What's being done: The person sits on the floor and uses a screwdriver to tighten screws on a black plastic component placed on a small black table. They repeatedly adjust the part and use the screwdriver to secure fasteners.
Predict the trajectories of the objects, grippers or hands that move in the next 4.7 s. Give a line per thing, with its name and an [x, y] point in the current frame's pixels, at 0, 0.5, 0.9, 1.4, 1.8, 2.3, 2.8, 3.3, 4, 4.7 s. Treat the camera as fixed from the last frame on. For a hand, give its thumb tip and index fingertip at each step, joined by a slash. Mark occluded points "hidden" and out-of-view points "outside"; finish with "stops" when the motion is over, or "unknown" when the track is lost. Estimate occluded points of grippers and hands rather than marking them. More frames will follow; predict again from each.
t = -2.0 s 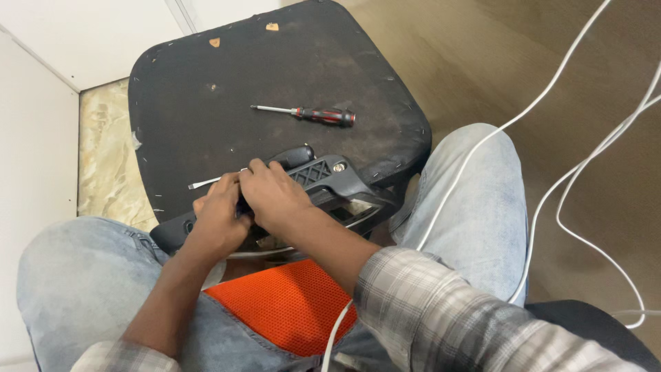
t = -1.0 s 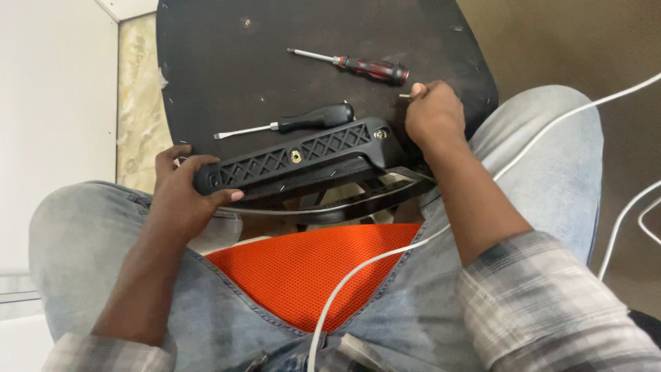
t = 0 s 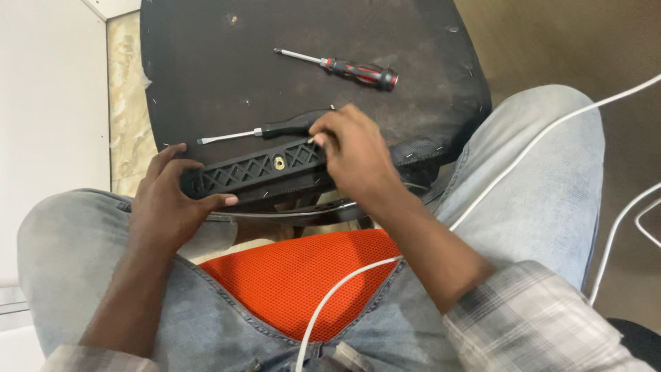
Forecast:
brass screw: [311, 141] [282, 150] hidden hidden hidden hidden hidden hidden hidden hidden
right hand: [321, 133]/[319, 130] [282, 151]/[283, 143] [290, 160]/[274, 151] [272, 163]/[277, 147] [254, 168]/[276, 149] [284, 158]/[281, 146] [270, 175]/[275, 154] [289, 160]/[288, 147] [293, 168]/[282, 147] [282, 163]/[282, 150]

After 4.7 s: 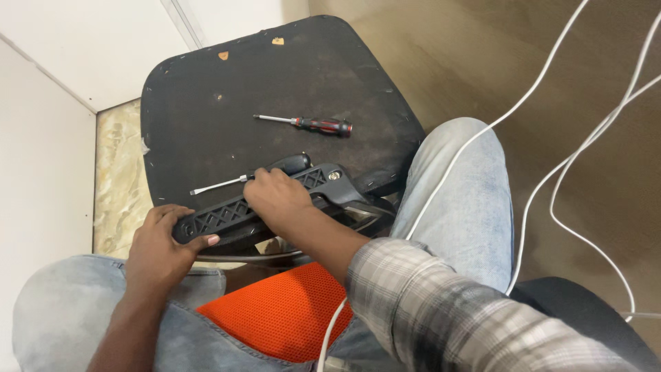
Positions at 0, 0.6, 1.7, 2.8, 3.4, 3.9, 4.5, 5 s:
brass screw: [304, 153] [304, 153] [304, 153] [304, 153] [304, 153] [304, 153] [295, 153] [295, 134]
left hand: [218, 242]/[189, 216] [175, 212]/[175, 234] [185, 216]/[181, 231] [207, 222]/[172, 211] [206, 223]/[166, 212] [213, 223]/[170, 212] [227, 193]/[221, 173] [248, 182]/[237, 163]
right hand: [260, 209]/[259, 199] [266, 209]/[256, 196] [275, 214]/[266, 200] [255, 205]/[249, 198] [262, 206]/[255, 195] [250, 209]/[255, 196] [298, 161]/[308, 156] [291, 135]/[293, 132]

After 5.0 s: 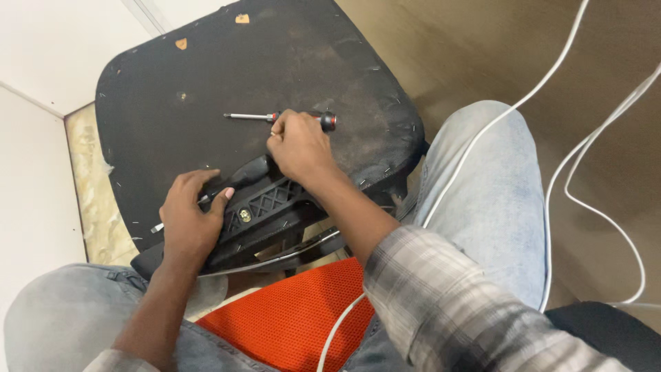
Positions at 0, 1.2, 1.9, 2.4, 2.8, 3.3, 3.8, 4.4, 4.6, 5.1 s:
brass screw: [275, 134] [175, 239] hidden hidden hidden hidden hidden hidden hidden hidden
left hand: [229, 193]/[215, 174] [196, 249]/[156, 243] [178, 254]/[144, 247] [190, 259]/[135, 252] [179, 255]/[143, 248] [188, 256]/[143, 248] [181, 253]/[142, 244] [177, 258]/[139, 249] [180, 258]/[145, 245] [176, 264]/[138, 248]
right hand: [271, 136]/[274, 131] [178, 233]/[169, 224] [177, 278]/[167, 267] [168, 269]/[166, 260] [168, 271]/[156, 259] [161, 262]/[172, 257] [170, 274]/[159, 262] [166, 271]/[151, 257] [167, 270]/[160, 256] [164, 278]/[148, 270]

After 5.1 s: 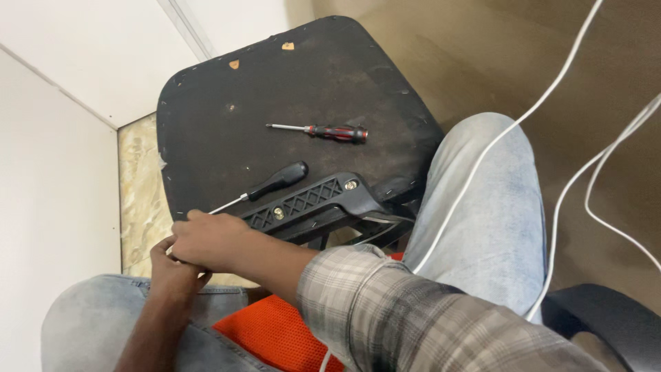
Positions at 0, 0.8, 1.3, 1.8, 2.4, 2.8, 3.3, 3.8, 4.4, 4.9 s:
left hand: [209, 256]/[176, 239] [213, 255]/[175, 237] [213, 253]/[176, 239] [214, 257]/[179, 242] [203, 246]/[189, 241] [210, 240]/[202, 228] [208, 241]/[204, 235] [207, 238]/[200, 230] [205, 243]/[196, 248] [203, 240]/[195, 243]
right hand: [199, 265]/[186, 257] [199, 263]/[188, 253] [198, 257]/[188, 246] [205, 258]/[200, 241] [205, 249]/[203, 229] [273, 231]/[261, 219] [280, 219]/[271, 211] [280, 220]/[275, 212] [284, 224]/[270, 210] [278, 217]/[270, 207]

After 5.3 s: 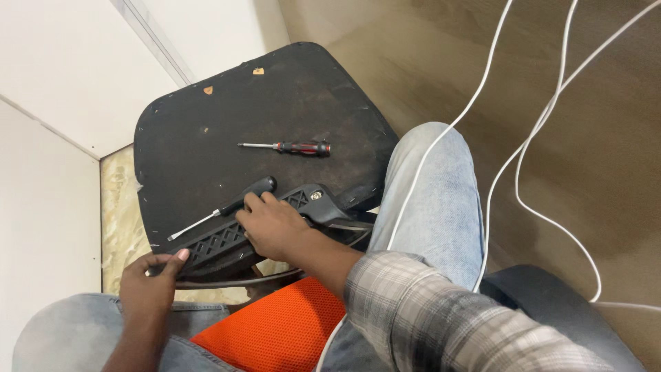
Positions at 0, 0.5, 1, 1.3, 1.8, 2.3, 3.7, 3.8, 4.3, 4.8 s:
black plastic chair armrest: [250, 230] [250, 235] [255, 240] [256, 236] [258, 237] [256, 240] [260, 234] stops
left hand: [184, 258]/[174, 268] [183, 263]/[176, 258] [188, 262]/[176, 258] [191, 260]/[179, 257] [192, 258]/[182, 258] [195, 261]/[182, 257] [183, 274]/[165, 249] [173, 272]/[162, 249] [169, 272]/[158, 256] [176, 260]/[168, 254]
right hand: [250, 234]/[245, 220] [247, 233]/[251, 229] [108, 129]/[135, 163] [142, 108]/[169, 135] [167, 83]/[189, 106] [179, 107]/[192, 117] [178, 284]/[172, 269] [179, 284]/[177, 266] [177, 283]/[176, 270] [179, 266]/[181, 251]

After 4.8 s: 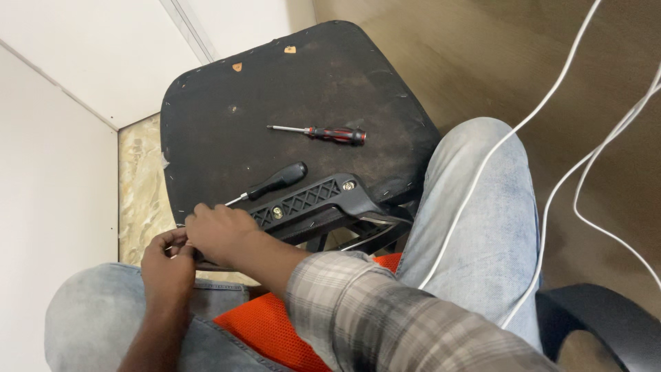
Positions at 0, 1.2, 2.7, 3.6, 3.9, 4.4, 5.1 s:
black plastic chair armrest: [280, 218] [271, 219] [271, 211] [264, 215] [267, 211] stops
left hand: [194, 239]/[187, 232] [205, 239]/[205, 234] [197, 233]/[196, 229] [201, 233]/[194, 232] [194, 226]/[179, 230] [202, 225]/[190, 220] [199, 230]/[199, 218]
right hand: [198, 245]/[200, 230] [277, 219]/[270, 208] [269, 214]/[268, 199] [274, 230]/[274, 215] [283, 225]/[277, 216] [290, 225]/[281, 220] [290, 236]/[278, 231]

